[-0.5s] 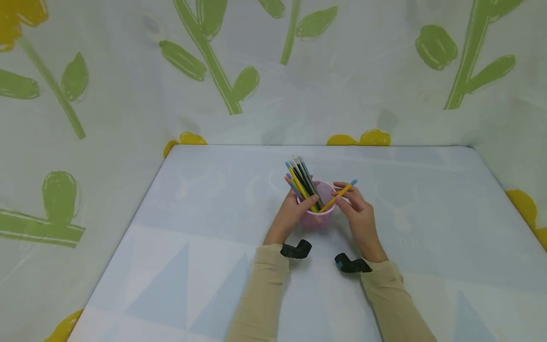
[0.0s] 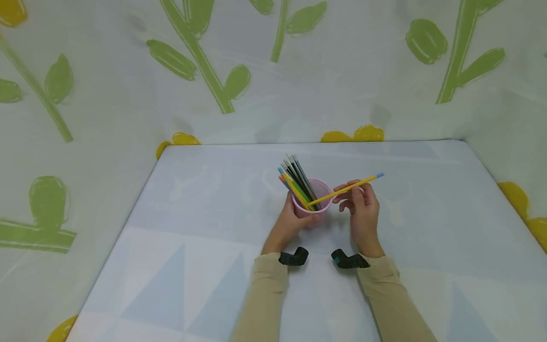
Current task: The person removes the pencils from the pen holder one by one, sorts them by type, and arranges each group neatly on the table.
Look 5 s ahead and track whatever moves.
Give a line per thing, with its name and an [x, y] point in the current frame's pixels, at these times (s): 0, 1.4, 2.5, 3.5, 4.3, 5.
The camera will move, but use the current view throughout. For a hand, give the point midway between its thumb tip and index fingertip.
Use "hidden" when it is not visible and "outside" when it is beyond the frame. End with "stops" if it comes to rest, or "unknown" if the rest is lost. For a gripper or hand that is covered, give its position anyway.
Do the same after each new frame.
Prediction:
yellow pencil with blue eraser: [345, 189] [366, 191] [356, 198] [357, 201] [353, 200] [353, 200]
right hand: [350, 186] [368, 183] [355, 190] [359, 190] [362, 184] [328, 187]

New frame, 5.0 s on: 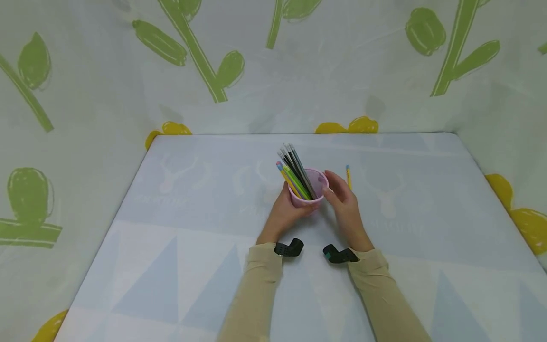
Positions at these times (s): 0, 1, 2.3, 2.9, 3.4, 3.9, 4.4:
black-and-white striped pencil: hidden hidden [290, 184] [281, 176] [252, 169] [236, 172] [237, 178]
left hand: [306, 191] [285, 174] [290, 182] [281, 176] [253, 165] [221, 166] [226, 166]

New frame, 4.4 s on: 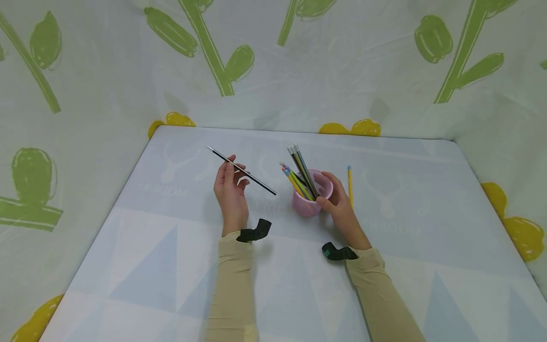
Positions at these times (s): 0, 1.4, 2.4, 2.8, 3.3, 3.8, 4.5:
black-and-white striped pencil: [243, 171] [257, 186] [253, 190] stops
left hand: [231, 160] [252, 178] [254, 186] [257, 181] [265, 175] [284, 180] [302, 187]

